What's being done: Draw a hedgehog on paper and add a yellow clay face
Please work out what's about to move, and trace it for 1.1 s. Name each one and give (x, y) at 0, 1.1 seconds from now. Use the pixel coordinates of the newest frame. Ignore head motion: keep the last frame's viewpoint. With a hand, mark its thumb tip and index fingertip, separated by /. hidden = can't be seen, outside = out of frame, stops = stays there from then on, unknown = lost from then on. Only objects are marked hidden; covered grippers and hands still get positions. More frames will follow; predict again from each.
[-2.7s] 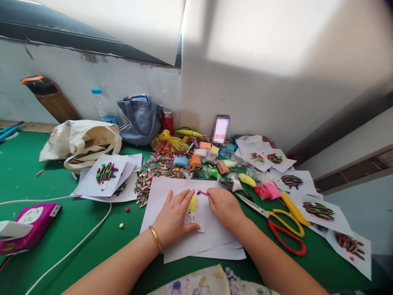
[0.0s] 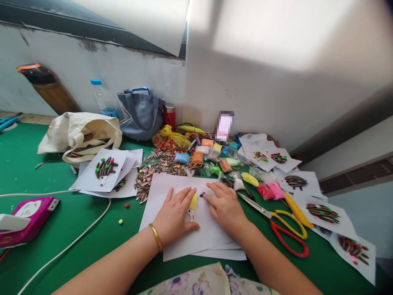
small black clay piece: (202, 195) (199, 206)
right hand: (213, 202)/(203, 196) (201, 206)/(199, 207)

